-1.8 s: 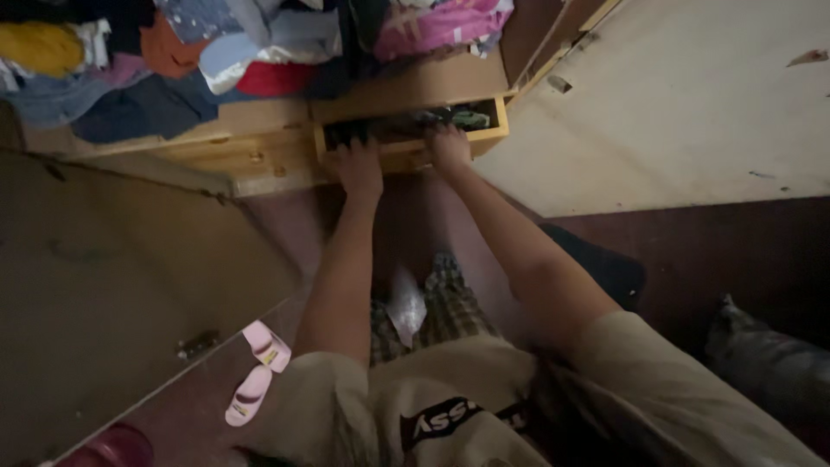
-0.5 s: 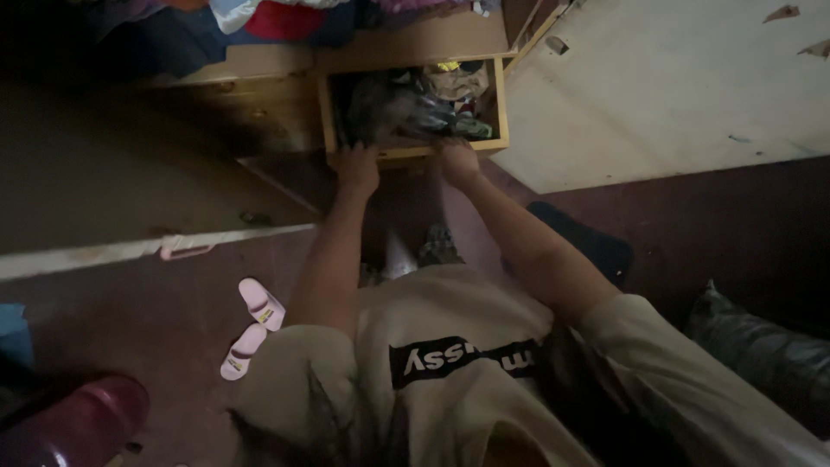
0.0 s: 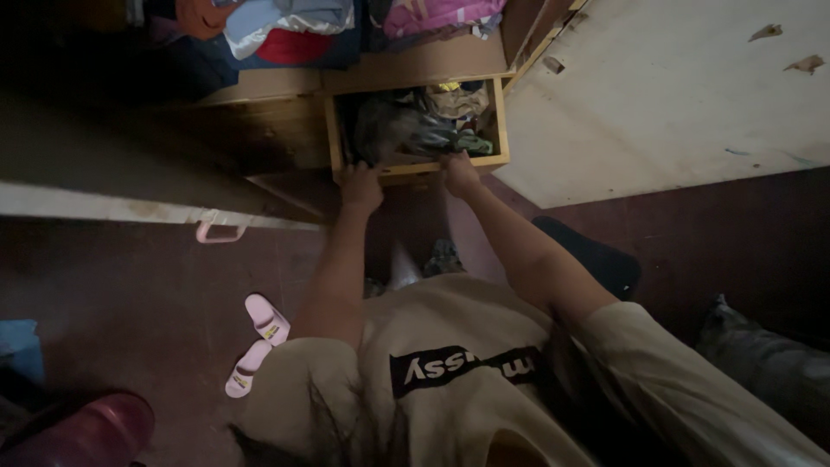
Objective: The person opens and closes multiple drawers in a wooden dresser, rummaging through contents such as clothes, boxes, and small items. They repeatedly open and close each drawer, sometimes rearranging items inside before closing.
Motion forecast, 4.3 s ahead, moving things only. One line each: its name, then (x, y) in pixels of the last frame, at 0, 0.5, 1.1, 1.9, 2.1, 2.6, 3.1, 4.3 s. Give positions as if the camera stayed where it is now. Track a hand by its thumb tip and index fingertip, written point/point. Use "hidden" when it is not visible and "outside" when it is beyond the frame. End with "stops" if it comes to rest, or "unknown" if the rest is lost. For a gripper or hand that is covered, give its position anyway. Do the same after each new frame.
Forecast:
wooden drawer with pouches and plastic bag: (416, 127) (420, 134) (416, 135) (413, 139) (416, 141) (412, 131) (410, 135) (447, 175)
crumpled clear plastic bag: (397, 128) (397, 128) (397, 128) (397, 128) (397, 128) (397, 128) (406, 168) (412, 160)
left hand: (373, 188)/(381, 163) (369, 187)/(379, 164) (379, 179)/(381, 168) (382, 214)/(388, 199) (378, 218)/(388, 202) (381, 220)/(387, 206) (411, 162)/(392, 139) (387, 104)/(387, 97)
right hand: (446, 169)/(439, 161) (443, 173)/(437, 161) (443, 173)/(444, 174) (453, 208)/(453, 207) (448, 203)/(448, 201) (450, 211)/(451, 212) (451, 218)/(450, 213) (409, 117)/(417, 96)

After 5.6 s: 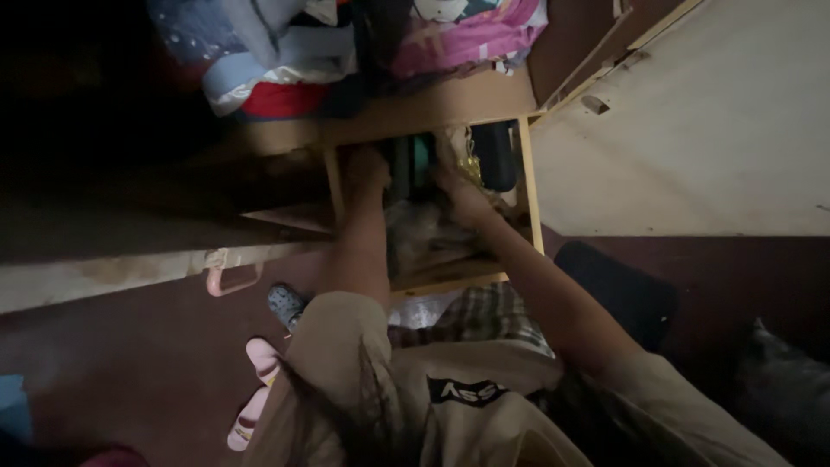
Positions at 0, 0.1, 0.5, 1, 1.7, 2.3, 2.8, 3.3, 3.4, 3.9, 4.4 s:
beige zippered pouch: (363, 158) (364, 159) (354, 162) (382, 150) (423, 110) (397, 131) (413, 136) (426, 122) (428, 125) (426, 115) (424, 130)
crumpled clear plastic bag: (425, 236) (428, 235) (423, 233) (429, 192) stops
left hand: (386, 160)/(375, 161) (385, 158)/(374, 161) (385, 156)/(372, 166) (399, 178)/(375, 176) (414, 136)/(397, 108) (401, 116)/(371, 112) (430, 162)/(400, 123) (433, 143)/(412, 110) (433, 144)/(415, 112) (420, 129)/(411, 101) (397, 117)/(403, 108)
right hand: (449, 199)/(435, 170) (456, 216)/(448, 197) (422, 215)/(412, 196) (416, 160)/(418, 155) (438, 116)/(430, 105) (420, 119)/(421, 109) (428, 142)/(420, 120) (438, 127)/(431, 109) (440, 131)/(434, 113) (444, 122)/(432, 99) (457, 115)/(440, 92)

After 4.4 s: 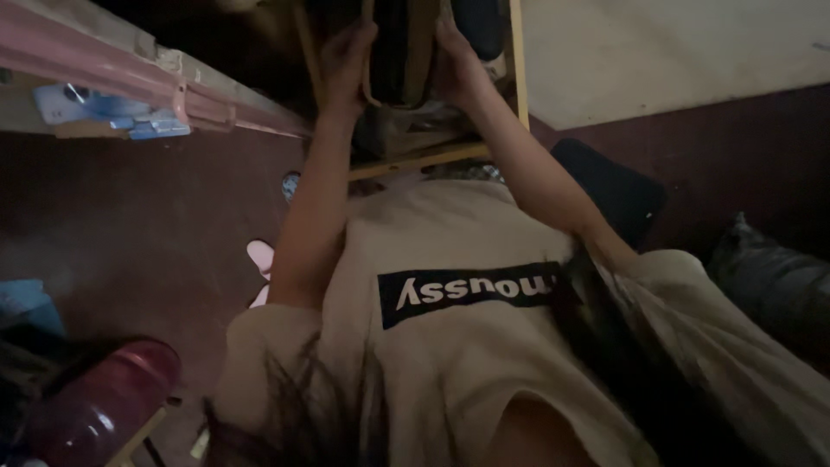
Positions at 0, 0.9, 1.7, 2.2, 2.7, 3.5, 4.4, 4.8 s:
beige zippered pouch: (403, 52) (391, 41) (344, 65) (331, 71) (321, 91) stops
crumpled clear plastic bag: (405, 127) hidden (402, 147) (402, 150) (422, 165) (410, 166) (389, 158) (363, 154)
left hand: (370, 35)/(377, 23) (422, 73)/(391, 38) (375, 80)/(363, 75) (372, 86)/(357, 68) (404, 110)/(394, 102) (402, 92)/(393, 82) (390, 159)/(394, 134) (402, 168)/(405, 135)
right hand: (444, 32)/(423, 2) (436, 40)/(413, 35) (425, 128)/(419, 111) (427, 150)/(425, 130) (419, 198)/(415, 177) (421, 191)/(414, 171) (426, 168)/(423, 154) (420, 154)/(419, 132)

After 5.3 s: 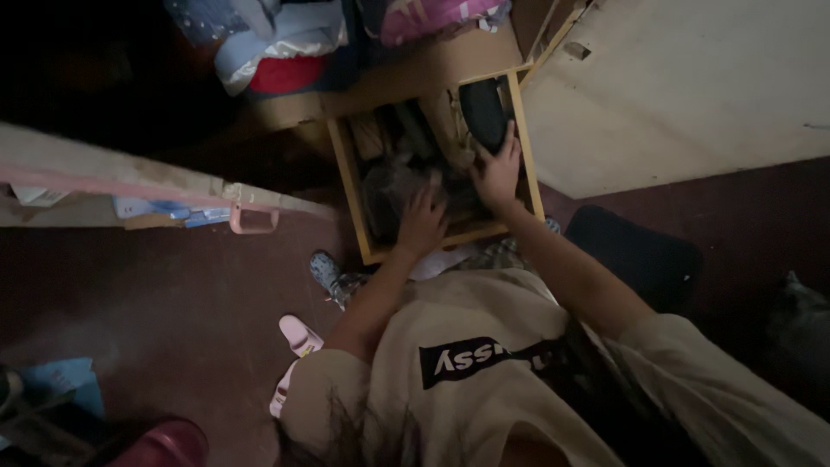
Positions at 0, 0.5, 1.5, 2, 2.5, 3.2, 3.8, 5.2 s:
wooden drawer with pouches and plastic bag: (437, 166) (437, 166) (437, 166) (437, 166) (437, 166) (437, 166) (458, 184) (464, 134)
crumpled clear plastic bag: (399, 195) (412, 200) (424, 207) (420, 213) (412, 220) (416, 203) (433, 197) (433, 197)
greenish jar with orange lid: hidden hidden (517, 217) (513, 221) (478, 192) (504, 209) (533, 212) (533, 212)
black oval case: (484, 115) (495, 124) (506, 129) (506, 129) (506, 129) (506, 129) (506, 129) hidden
left hand: (445, 222)/(443, 202) (464, 184)/(447, 161) (452, 221)/(452, 211) (454, 241)/(452, 219) (459, 203)/(441, 169) (468, 215)/(464, 199) (466, 254)/(464, 234) (440, 160)/(442, 164)
right hand: (472, 168)/(475, 142) (486, 151)/(495, 137) (497, 203)/(509, 188) (509, 213)/(513, 203) (492, 190)/(479, 165) (519, 215)/(509, 200) (491, 256)/(482, 226) (499, 153)/(500, 138)

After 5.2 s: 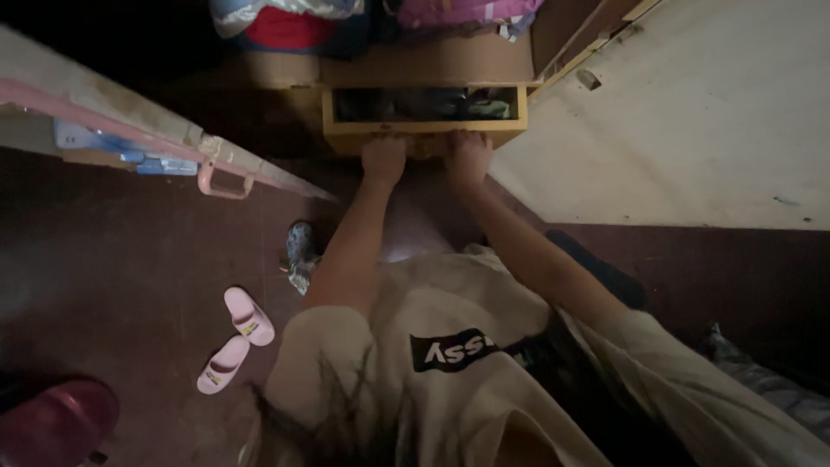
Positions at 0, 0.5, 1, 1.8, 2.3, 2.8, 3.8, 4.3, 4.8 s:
wooden drawer with pouches and plastic bag: (425, 117) (423, 115) (389, 63) stops
wooden drawer with blue box: hidden hidden hidden (385, 128) (399, 113) (403, 112) (395, 133) (399, 138) (396, 159)
left hand: (394, 145)/(396, 150) (388, 151)/(393, 114) (395, 157)/(399, 126) (381, 164)/(369, 138) (390, 154)/(376, 131) (370, 155)/(370, 126) (363, 180)/(366, 169) (365, 194)/(369, 185) (367, 230)/(373, 220)
right hand: (452, 147)/(454, 132) (430, 155)/(452, 106) (437, 146)/(454, 115) (379, 109)/(395, 93) (384, 120)/(397, 107) (392, 167)/(401, 152) (422, 174)/(417, 172) (425, 188)/(420, 187) (427, 223)/(420, 218)

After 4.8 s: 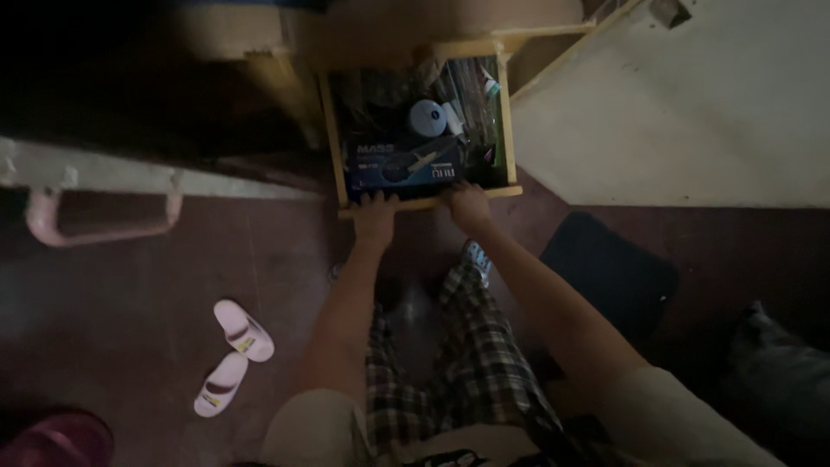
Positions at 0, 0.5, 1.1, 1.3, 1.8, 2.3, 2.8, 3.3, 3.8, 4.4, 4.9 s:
wooden drawer with blue box: (421, 135) (416, 134) (424, 146) (425, 159) (418, 166) (425, 159) (415, 161) (408, 138) (409, 97) (415, 77) (420, 41)
left hand: (388, 214)/(394, 202) (389, 214)/(391, 199) (391, 243)/(395, 238) (395, 258)/(398, 251) (390, 263)/(395, 253) (386, 243)/(395, 226) (388, 238)/(376, 234) (375, 202)/(360, 196) (365, 112)/(361, 97) (363, 100)/(363, 87) (400, 186)/(401, 175)
right hand: (454, 205)/(446, 199) (457, 208)/(459, 198) (474, 232)/(474, 229) (474, 255)/(474, 251) (466, 250)/(461, 241) (469, 234)/(474, 228) (499, 217)/(486, 204) (498, 189)/(475, 175) (499, 102)/(482, 93) (468, 99)/(460, 87) (424, 98)/(425, 84)

